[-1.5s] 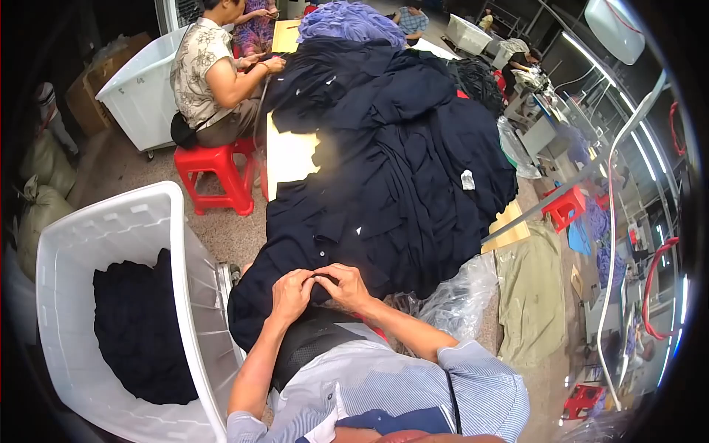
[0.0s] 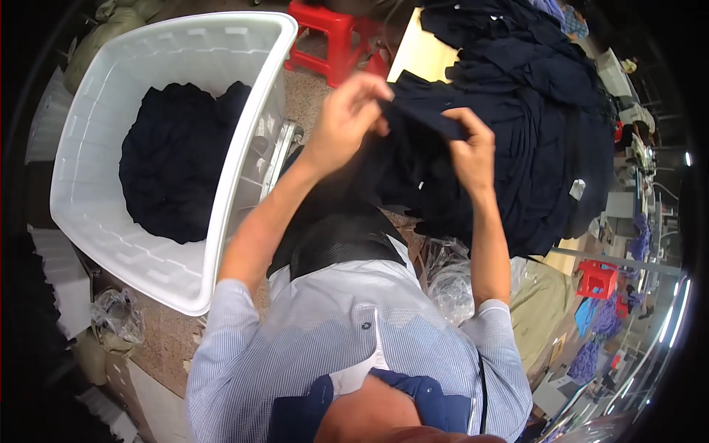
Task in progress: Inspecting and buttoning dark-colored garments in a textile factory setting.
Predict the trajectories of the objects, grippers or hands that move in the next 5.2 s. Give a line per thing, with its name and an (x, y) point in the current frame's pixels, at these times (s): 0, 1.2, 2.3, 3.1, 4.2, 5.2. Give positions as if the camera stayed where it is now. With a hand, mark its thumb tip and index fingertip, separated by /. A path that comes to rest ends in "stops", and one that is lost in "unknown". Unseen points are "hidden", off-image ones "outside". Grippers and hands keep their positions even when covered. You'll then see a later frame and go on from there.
dark navy buttoned shirt: (419, 150) (390, 154) (385, 147) (386, 153) (394, 159) (394, 159)
left hand: (378, 104)/(387, 95) (345, 166)/(351, 158) (345, 160)/(341, 153) (346, 173)/(347, 166) (344, 185)/(349, 178) (348, 173)/(350, 168)
right hand: (444, 126)/(442, 118) (366, 177)/(355, 163) (354, 188)/(343, 180) (360, 177)/(354, 172) (355, 186)/(353, 184) (358, 177)/(361, 179)

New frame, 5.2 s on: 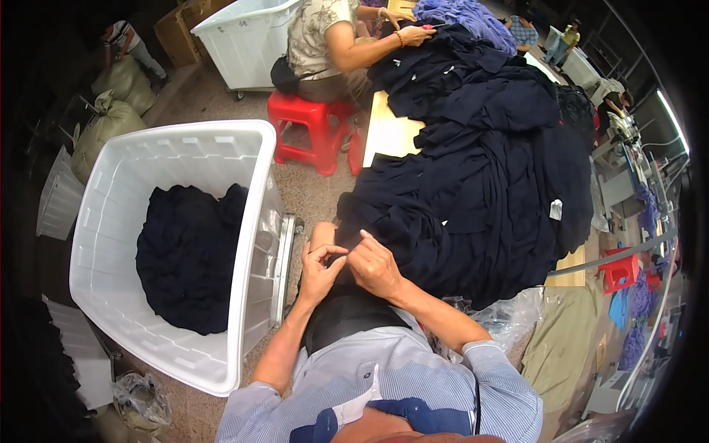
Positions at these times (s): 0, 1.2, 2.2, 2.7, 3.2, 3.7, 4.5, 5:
dark navy buttoned shirt: (382, 238) (382, 223) (391, 244) (387, 241) (385, 241) (379, 238) (377, 242) (389, 239)
left hand: (345, 258)/(346, 253) (353, 246)/(355, 240) (376, 236)/(376, 230) (371, 233)/(370, 230) (371, 235)/(374, 232) (369, 238)/(372, 233) (368, 243)/(370, 237) (373, 243)/(374, 239)
right hand: (353, 261)/(355, 263) (362, 250)/(361, 250) (415, 236)/(406, 221) (391, 245)/(385, 236) (382, 249)/(378, 243) (379, 245)/(377, 239) (379, 245)/(383, 244) (382, 243)/(383, 242)

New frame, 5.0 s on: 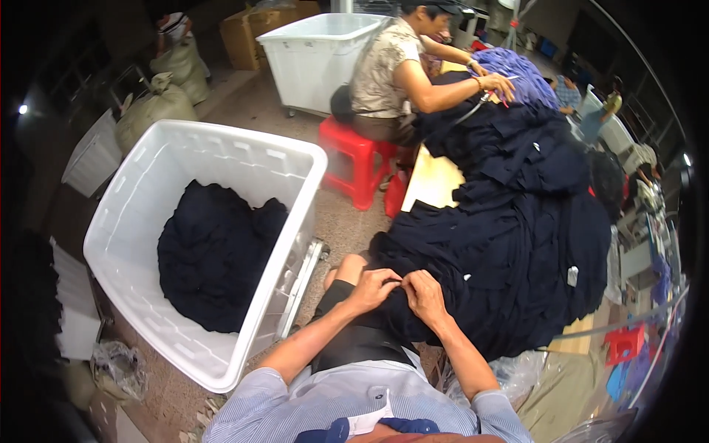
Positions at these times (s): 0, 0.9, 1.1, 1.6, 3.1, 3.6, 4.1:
left hand: (397, 283)/(399, 279) (399, 283)/(400, 276) (385, 282)/(387, 276) (370, 278)/(368, 276) (380, 281)/(380, 274) (380, 281)/(382, 281) (386, 282)/(386, 279)
right hand: (406, 285)/(407, 284) (410, 281)/(413, 276) (390, 295)/(396, 281) (380, 297)/(384, 294) (382, 288)/(382, 283) (386, 290)/(386, 288) (389, 289)/(388, 286)

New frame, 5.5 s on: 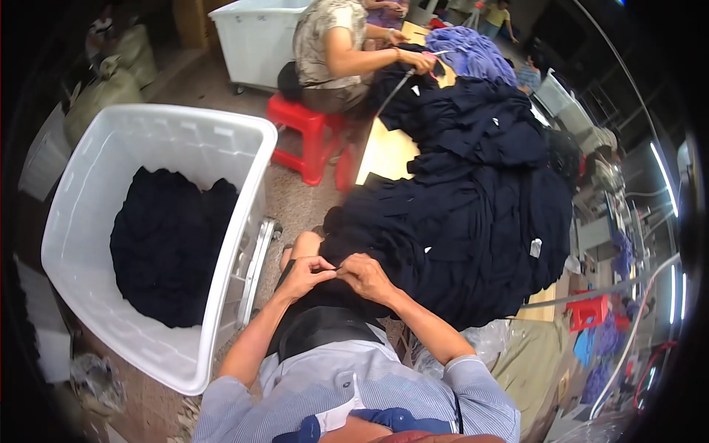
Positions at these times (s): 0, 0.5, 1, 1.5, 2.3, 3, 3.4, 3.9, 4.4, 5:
dark navy buttoned shirt: (363, 253) (361, 257) (358, 259) (363, 256) (364, 252) (364, 254) (368, 257) (360, 272) (357, 271) (305, 304)
left hand: (334, 274)/(334, 271) (330, 274)/(330, 270) (331, 274)/(332, 269) (332, 278)/(333, 272) (331, 274)/(331, 270) (331, 265)/(329, 261) (335, 268)/(334, 261) (334, 287)/(323, 285) (324, 303)/(329, 292) (240, 312)/(226, 301)
right hand: (339, 276)/(341, 274) (337, 275)/(339, 268) (337, 274)/(339, 268) (338, 279)/(341, 274) (337, 277)/(337, 270) (341, 267)/(342, 264) (343, 265)/(346, 263) (361, 286)/(363, 279) (361, 285)/(363, 279) (330, 307)/(321, 278)

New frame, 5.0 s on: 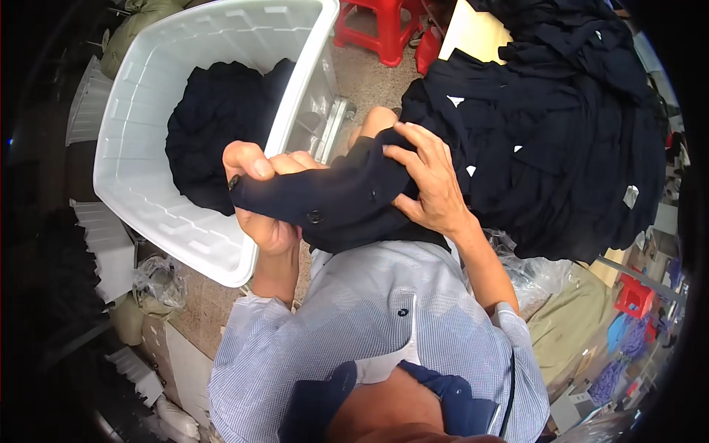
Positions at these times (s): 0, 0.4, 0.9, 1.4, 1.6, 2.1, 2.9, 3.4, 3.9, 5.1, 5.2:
dark navy buttoned shirt: (366, 183) (305, 228) (164, 162) (109, 90) (212, 127) stops
dark navy shirt with white tag: (604, 179) (604, 179) (604, 179) (604, 179) (604, 179) (604, 179) (602, 205) (510, 150) (454, 164) stops
left hand: (268, 185)/(255, 172) (85, 293)/(86, 291) unknown
right hand: (397, 192)/(390, 154) (428, 182)/(429, 155) (499, 150)/(489, 147) (506, 160)/(519, 148) (530, 159)/(549, 141) (628, 146)/(647, 148) (657, 159)/(653, 168) (412, 123)/(419, 114) (507, 174)/(517, 170) (499, 134)/(516, 116) (500, 146)/(506, 135)

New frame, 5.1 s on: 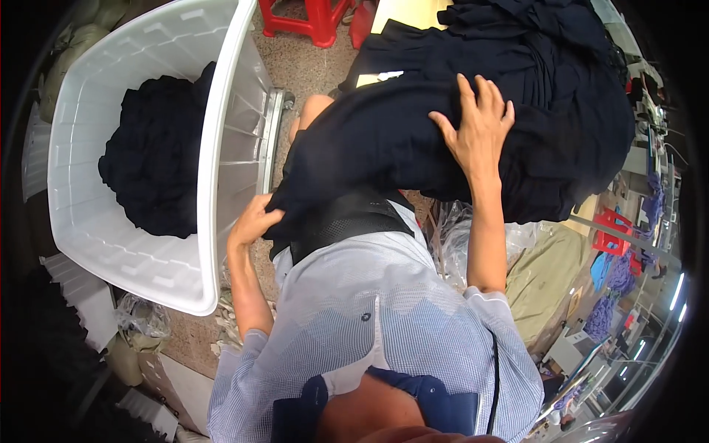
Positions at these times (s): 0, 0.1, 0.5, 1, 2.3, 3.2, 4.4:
dark navy shirt with white tag: (404, 144) (404, 143) (404, 147) (393, 175) (408, 161) (512, 131) (435, 82)
left hand: (280, 213)/(286, 209) (279, 213)/(279, 203) (353, 137)/(356, 101) (336, 199)/(343, 186) (394, 138)/(389, 108) (495, 58)/(496, 43) unknown
right hand: (445, 103)/(462, 82) (448, 115)/(453, 103) (420, 150)/(434, 123) (426, 190)/(430, 184) (435, 142)/(437, 121) (581, 138)/(610, 79) (585, 169)/(582, 147)

